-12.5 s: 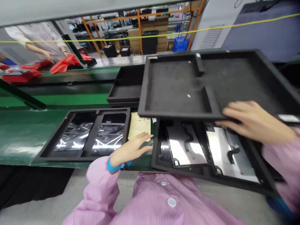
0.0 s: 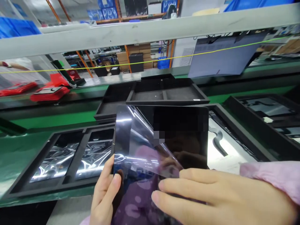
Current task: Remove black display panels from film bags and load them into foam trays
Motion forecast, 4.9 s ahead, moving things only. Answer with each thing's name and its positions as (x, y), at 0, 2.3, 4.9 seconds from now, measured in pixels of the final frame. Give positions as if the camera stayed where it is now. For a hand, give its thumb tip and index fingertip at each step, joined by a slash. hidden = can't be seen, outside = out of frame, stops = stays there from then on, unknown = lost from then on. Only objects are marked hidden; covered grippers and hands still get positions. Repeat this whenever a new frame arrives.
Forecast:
black display panel with film: (160, 162) (18, 125) (79, 157)
black display panel with film: hidden (155, 154) (188, 155)
left hand: (117, 169)/(116, 154) (21, 143)/outside (147, 181)/(137, 136)
right hand: outside/(163, 202) (162, 135)/(155, 127) unknown

